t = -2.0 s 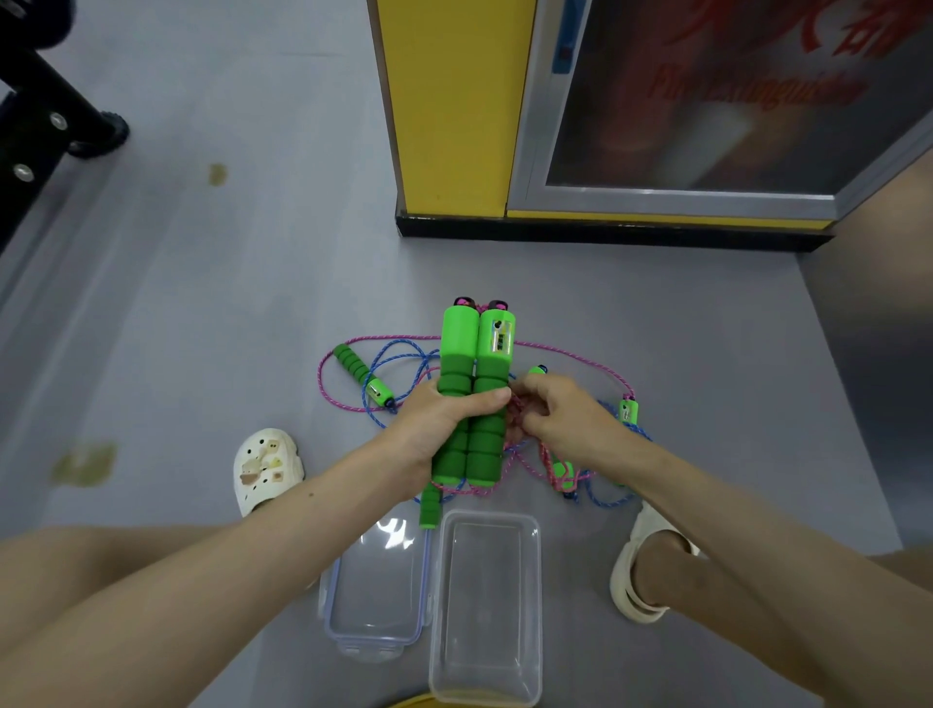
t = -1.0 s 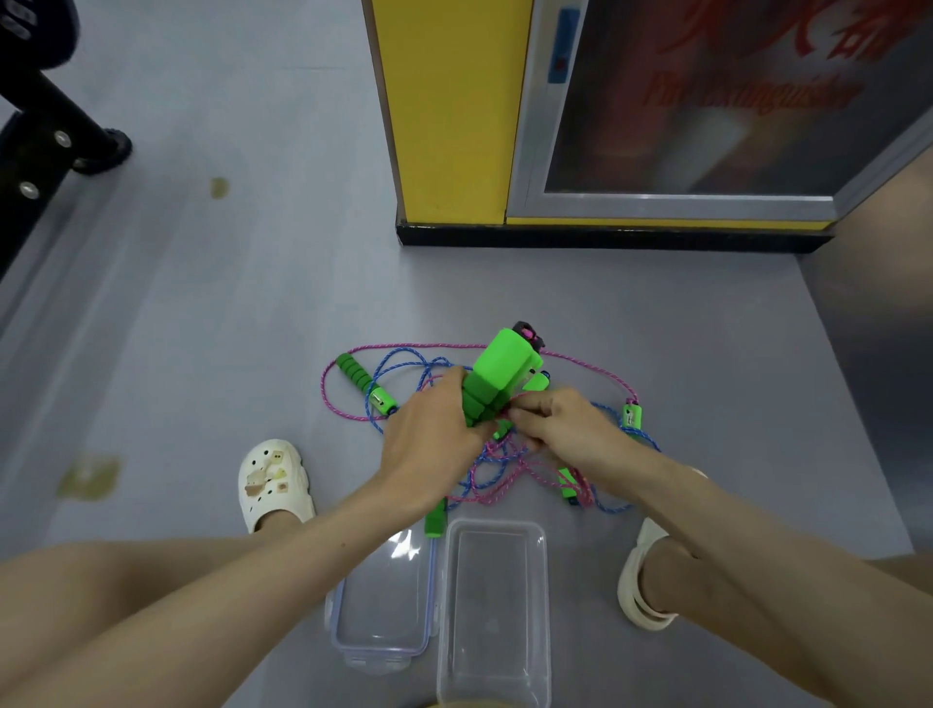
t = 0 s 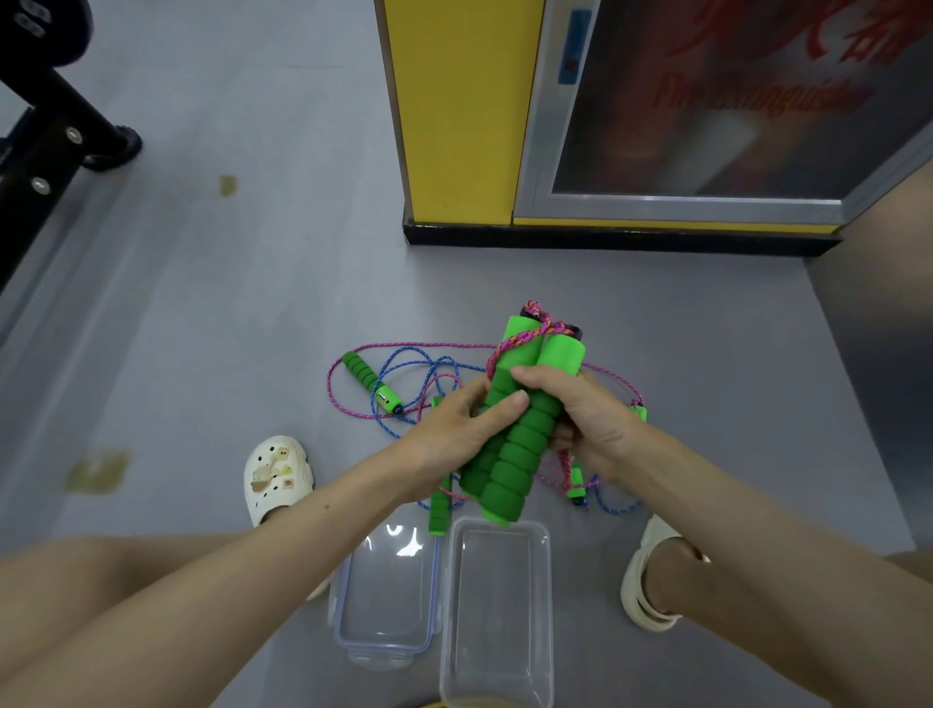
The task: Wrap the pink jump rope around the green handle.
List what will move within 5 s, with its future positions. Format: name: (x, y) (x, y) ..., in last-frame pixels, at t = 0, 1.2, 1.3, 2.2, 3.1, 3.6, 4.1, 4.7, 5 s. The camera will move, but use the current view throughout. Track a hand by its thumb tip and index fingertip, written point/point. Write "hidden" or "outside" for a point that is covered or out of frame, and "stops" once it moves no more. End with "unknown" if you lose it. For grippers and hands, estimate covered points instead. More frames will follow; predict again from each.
pink jump rope with green handles: (526, 406) (528, 404) (528, 401) (489, 385) (499, 389) (495, 374) (499, 360) (503, 375) (499, 375)
left hand: (528, 393)/(529, 388) (526, 411)/(544, 382) (536, 421)/(546, 369) (506, 427)/(498, 368) (516, 434)/(510, 375) (477, 410)/(480, 329) (457, 405)/(475, 316) (520, 389)/(522, 396) (519, 403)/(513, 391)
right hand: (506, 371)/(501, 390) (522, 341)/(509, 392) (517, 344)/(505, 385) (532, 380)/(552, 416) (540, 392)/(538, 416) (507, 395)/(504, 421) (490, 355)/(502, 399) (535, 339)/(529, 389) (532, 350)/(534, 393)

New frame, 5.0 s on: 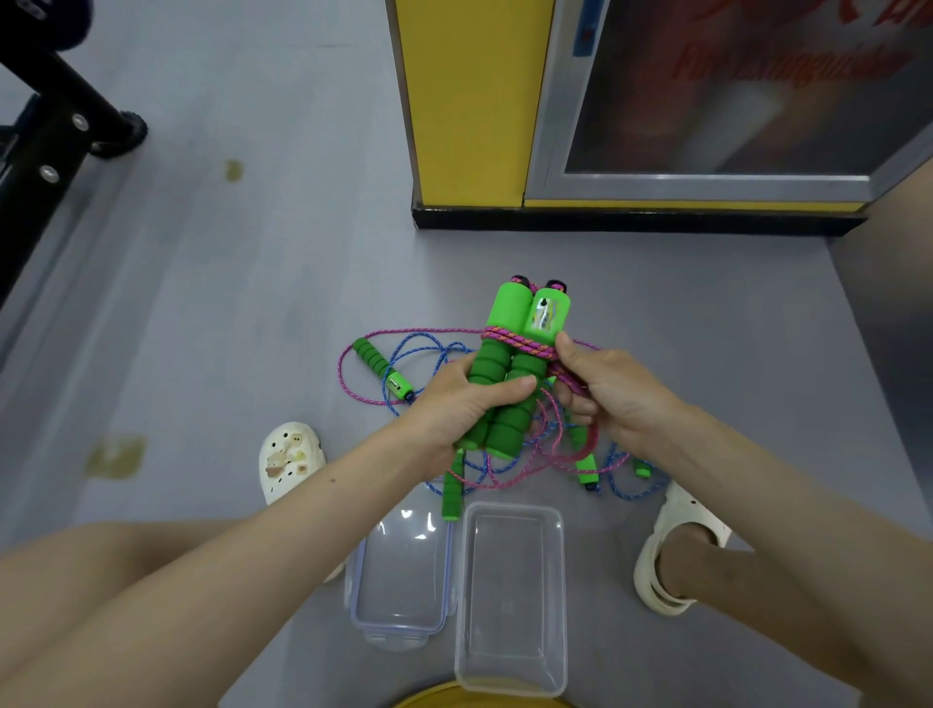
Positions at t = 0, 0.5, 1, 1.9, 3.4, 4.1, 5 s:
pink jump rope with green handles: (515, 359) (500, 358) (503, 358) (530, 355) (515, 352) (540, 346) (513, 341)
left hand: (536, 388)/(529, 376) (527, 391)/(495, 370) (504, 386)/(483, 356) (538, 381)/(531, 372) (506, 376)/(486, 346) (546, 364)/(521, 344) (508, 386)/(495, 365)
right hand: (549, 333)/(550, 378) (527, 385)/(526, 408) (528, 389)/(528, 417) (545, 342)/(505, 373) (530, 384)/(515, 401) (546, 326)/(538, 374) (543, 378)/(539, 391)

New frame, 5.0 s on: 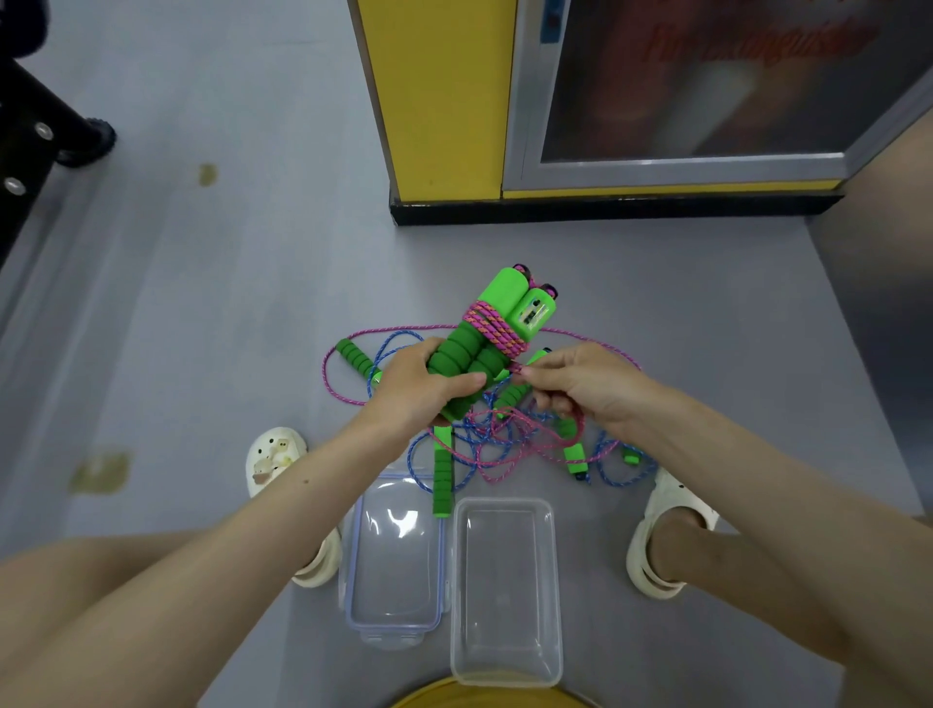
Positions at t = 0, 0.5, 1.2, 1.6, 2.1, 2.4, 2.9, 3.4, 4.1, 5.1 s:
pink jump rope with green handles: (488, 336) (497, 336) (524, 350) (512, 342) (500, 336) (488, 331) (495, 336) (529, 345) (507, 338) (497, 336)
left hand: (485, 381)/(472, 361) (486, 365)/(465, 334) (520, 416)/(510, 330) (512, 377)/(522, 387) (490, 360)/(496, 369) (482, 362)/(474, 358) (488, 369)/(466, 331) (494, 406)/(502, 335) (506, 368)/(486, 357) (498, 376)/(461, 343)
right hand: (520, 371)/(516, 385) (506, 387)/(499, 396) (516, 328)/(515, 383) (520, 330)/(502, 375) (511, 368)/(510, 382) (522, 360)/(509, 382) (521, 365)/(516, 399) (514, 324)/(515, 373) (512, 334)/(520, 390) (507, 377)/(497, 403)

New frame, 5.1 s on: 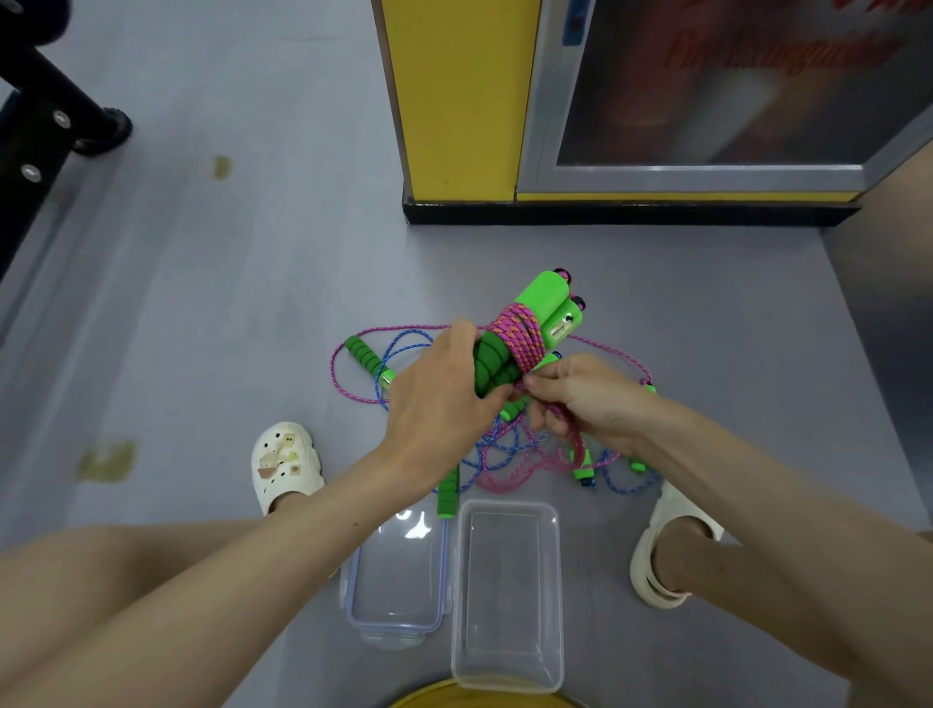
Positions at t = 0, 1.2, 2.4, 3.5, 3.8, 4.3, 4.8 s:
pink jump rope with green handles: (513, 339) (536, 335) (522, 351) (540, 336) (533, 340) (519, 341) (531, 348)
left hand: (513, 379)/(477, 344) (535, 398)/(516, 342) (532, 407)/(498, 321) (533, 420)/(528, 343) (520, 364)/(519, 374) (512, 385)/(501, 360) (502, 381)/(501, 323)
right hand: (522, 380)/(511, 406) (523, 340)/(514, 379) (524, 388)/(529, 423) (525, 333)/(559, 380) (530, 335)/(552, 376) (523, 381)/(523, 409) (527, 386)/(513, 401)

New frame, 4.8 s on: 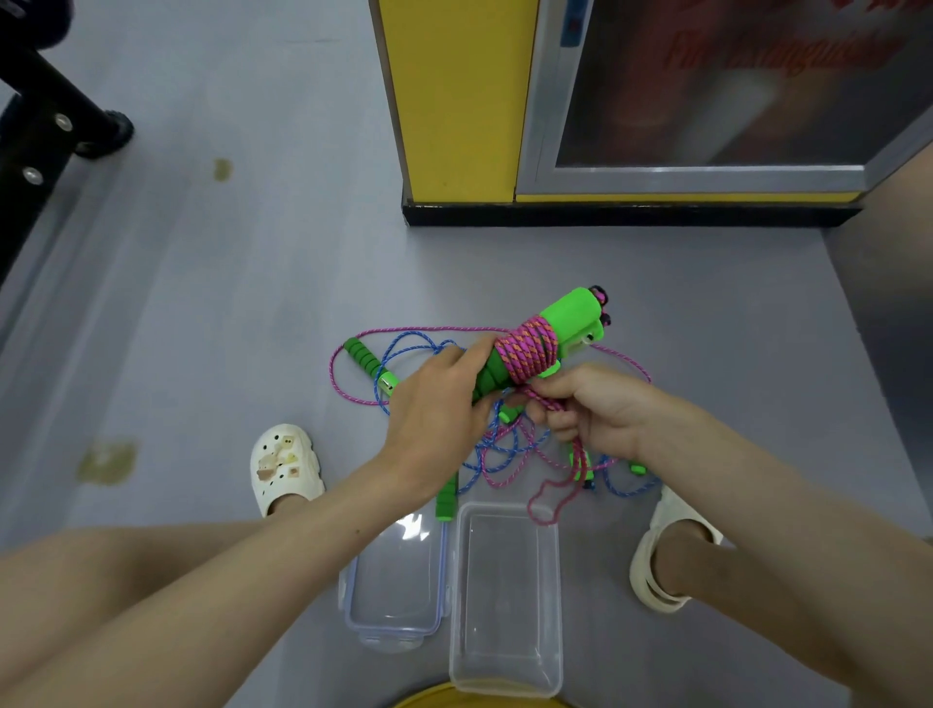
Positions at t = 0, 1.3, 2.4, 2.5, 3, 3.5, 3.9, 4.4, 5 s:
pink jump rope with green handles: (528, 350) (534, 350) (505, 356) (506, 362) (520, 372) (517, 374) (503, 372) (499, 371) (518, 371)
left hand: (499, 383)/(498, 326) (539, 422)/(513, 356) (500, 408)/(478, 368) (495, 404)/(474, 362) (453, 419)/(470, 376) (518, 396)/(490, 363) (517, 409)/(498, 370) (519, 407)/(467, 365) (529, 394)/(486, 358)
right hand: (524, 389)/(510, 404) (514, 343)/(524, 381) (536, 384)/(536, 407) (539, 384)/(526, 408) (517, 362)/(517, 398) (519, 370)/(523, 387) (527, 373)/(542, 398) (523, 388)/(523, 417) (521, 335)/(529, 380)

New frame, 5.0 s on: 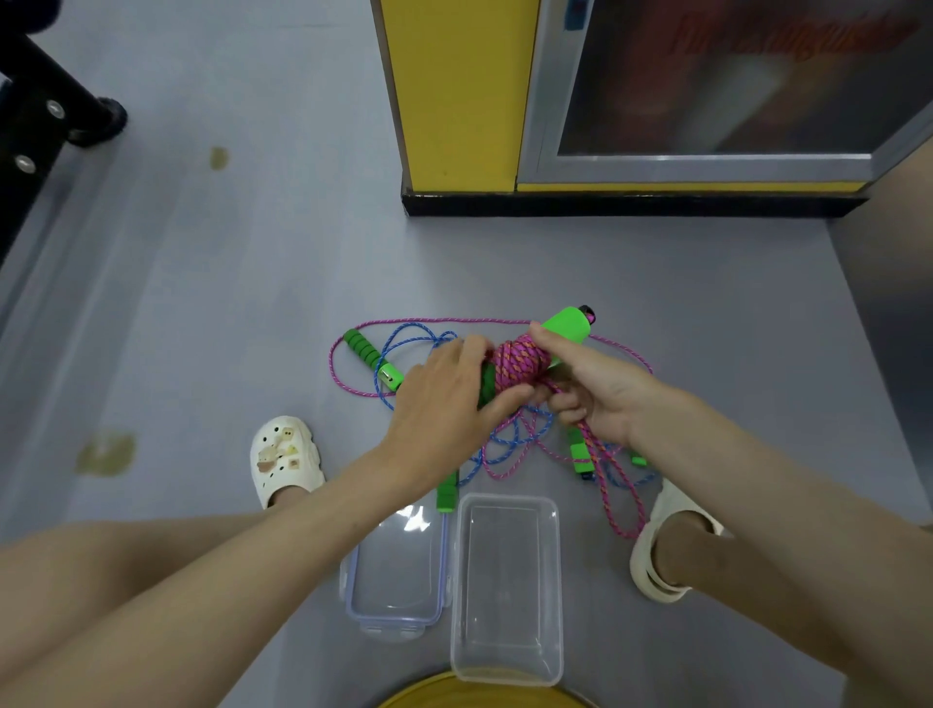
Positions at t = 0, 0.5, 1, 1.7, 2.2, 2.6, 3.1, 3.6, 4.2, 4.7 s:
pink jump rope with green handles: (520, 362) (516, 364) (507, 364) (530, 365) (533, 365) (491, 347) (480, 350) (504, 355) (510, 348) (519, 335)
left hand: (531, 386)/(488, 349) (532, 402)/(509, 375) (500, 409)/(475, 336) (456, 391)/(500, 340) (542, 421)/(515, 341) (517, 377)/(477, 318) (495, 370)/(464, 321) (503, 382)/(485, 302) (500, 399)/(485, 310) (521, 373)/(493, 326)
right hand: (523, 326)/(531, 371) (536, 336)/(538, 382) (528, 373)/(542, 402) (519, 335)/(517, 381) (513, 342)/(538, 377) (504, 335)/(528, 392) (523, 387)/(519, 405) (528, 397)/(529, 410) (478, 364)/(514, 405) (508, 333)/(510, 370)

